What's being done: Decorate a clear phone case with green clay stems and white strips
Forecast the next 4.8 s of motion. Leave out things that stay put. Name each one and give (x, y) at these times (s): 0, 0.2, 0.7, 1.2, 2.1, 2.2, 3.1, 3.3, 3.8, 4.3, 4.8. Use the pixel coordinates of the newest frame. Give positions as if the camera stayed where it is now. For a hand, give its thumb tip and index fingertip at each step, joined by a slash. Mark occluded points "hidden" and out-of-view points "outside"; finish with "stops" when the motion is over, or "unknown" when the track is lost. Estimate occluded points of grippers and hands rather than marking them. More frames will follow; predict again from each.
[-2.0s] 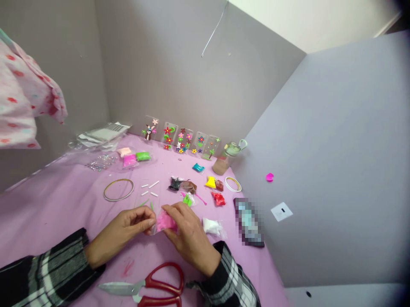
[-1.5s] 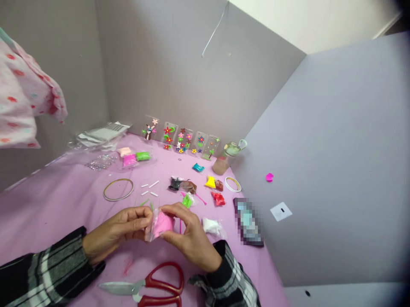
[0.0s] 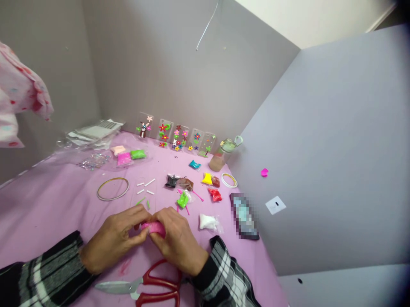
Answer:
pink clay packet: (154, 228) (154, 226) (155, 222) (155, 222) (168, 211) (167, 211) (155, 234) (154, 232) (166, 222) (198, 208) (198, 208)
small piece of pink clay: hidden hidden hidden (143, 220) hidden hidden hidden hidden (133, 217) (146, 211) (152, 218)
left hand: (150, 227)/(149, 232) (149, 225)/(144, 231) (152, 218)/(150, 219) (149, 220)/(147, 224) (143, 217)/(126, 233) (142, 211)/(130, 230) (145, 221)/(129, 234) (150, 221)/(141, 230) (150, 213)/(146, 222) (151, 210)/(151, 206) (152, 219)/(153, 218)
right hand: (150, 232)/(149, 230) (150, 229)/(150, 227) (154, 223)/(152, 223) (156, 221)/(150, 219) (163, 215)/(166, 194) (162, 217)/(163, 196) (150, 218)/(152, 221) (150, 217)/(153, 223) (171, 205)/(166, 215) (161, 213)/(162, 201) (151, 222)/(149, 221)

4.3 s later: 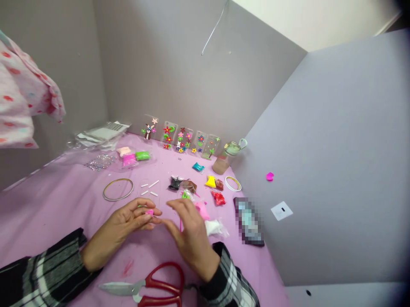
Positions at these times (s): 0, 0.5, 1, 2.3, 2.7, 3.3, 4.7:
small piece of pink clay: (150, 212) (155, 220) (159, 226) hidden (158, 225) (163, 223) hidden
left hand: (155, 212)/(154, 207) (155, 220)/(156, 219) (158, 221)/(154, 225) (149, 212)/(146, 213) (152, 209)/(147, 218) (153, 214)/(148, 221) (152, 218)/(143, 222)
right hand: (165, 215)/(166, 203) (155, 223)/(153, 223) (158, 226)/(153, 229) (150, 236)/(152, 228) (156, 219)/(153, 223) (161, 214)/(160, 221) (161, 214)/(161, 222)

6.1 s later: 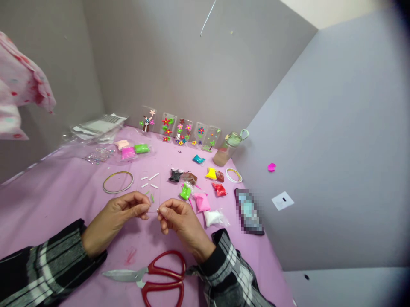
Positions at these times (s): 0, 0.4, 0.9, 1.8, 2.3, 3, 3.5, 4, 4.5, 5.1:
small piece of pink clay: hidden (150, 205) (152, 207) (156, 215) (155, 218) hidden hidden hidden hidden hidden
left hand: (152, 205)/(147, 210) (153, 206)/(152, 204) (153, 208)/(151, 208) (153, 216)/(156, 217) (152, 217)/(151, 221) (154, 206)/(148, 213) (155, 206)/(150, 210) (153, 204)/(150, 203) (150, 198)/(147, 206) (145, 190)/(141, 195)
right hand: (159, 208)/(160, 213) (157, 210)/(159, 214) (157, 210)/(156, 216) (156, 218)/(157, 219) (158, 220)/(158, 220) (160, 207)/(161, 213) (163, 203)/(164, 209) (165, 205)/(164, 206) stops

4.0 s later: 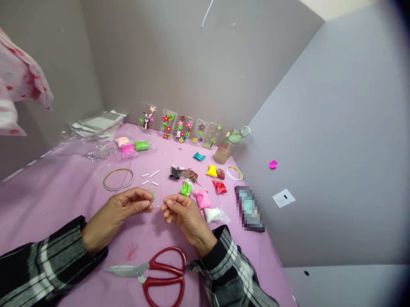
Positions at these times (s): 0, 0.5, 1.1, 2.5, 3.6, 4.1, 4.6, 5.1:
left hand: (154, 201)/(150, 200) (151, 195)/(147, 202) (146, 187)/(141, 192) (146, 186)/(145, 190) (146, 186)/(144, 190) (143, 190)/(143, 193) (143, 190)/(144, 192) (153, 196)/(153, 193)

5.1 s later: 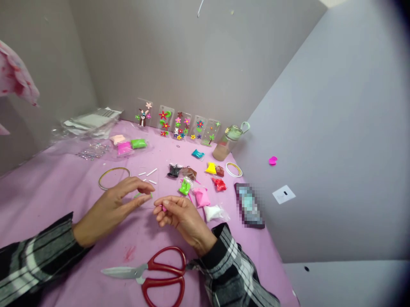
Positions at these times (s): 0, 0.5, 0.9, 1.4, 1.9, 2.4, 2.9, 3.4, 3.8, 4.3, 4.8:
small piece of pink clay: (164, 208) (155, 210) (152, 208) (149, 206) (144, 199) (139, 192) (139, 193) (140, 193) (142, 193) (144, 193) (143, 198)
left hand: (150, 196)/(151, 193) (153, 209)/(155, 204) (156, 215)/(155, 218) (150, 203)/(149, 202) (145, 201)/(141, 203) (141, 190)/(136, 199) (139, 188)/(132, 198) (141, 192)/(137, 189) (140, 191)/(134, 196) (144, 194)/(142, 197) (146, 200)/(141, 201)
right hand: (162, 200)/(155, 206) (156, 206)/(155, 199) (148, 209)/(152, 197) (155, 205)/(152, 202) (155, 207)/(151, 209) (154, 207)/(151, 210) (154, 207)/(151, 210) (154, 207)/(150, 211) (150, 214)/(155, 218) (152, 208)/(157, 220) (150, 212)/(150, 214)

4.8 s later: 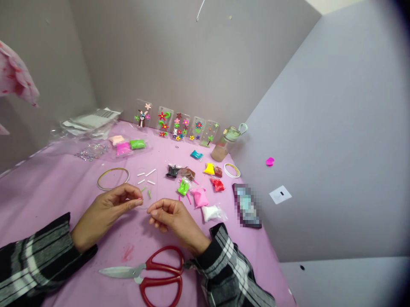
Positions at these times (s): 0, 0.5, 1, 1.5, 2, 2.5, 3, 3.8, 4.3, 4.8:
left hand: (145, 200)/(140, 201) (142, 193)/(139, 195) (140, 189)/(136, 203) (142, 193)/(140, 200) (142, 193)/(143, 198) (141, 190)/(132, 207) (141, 194)/(131, 210) (124, 176)/(127, 191) stops
right hand: (149, 212)/(149, 214) (141, 191)/(144, 194) (142, 193)/(140, 194) (144, 193)/(142, 194) (141, 194)/(137, 192) (139, 198)/(136, 193) (134, 202)/(133, 203) (147, 193)/(144, 193) stops

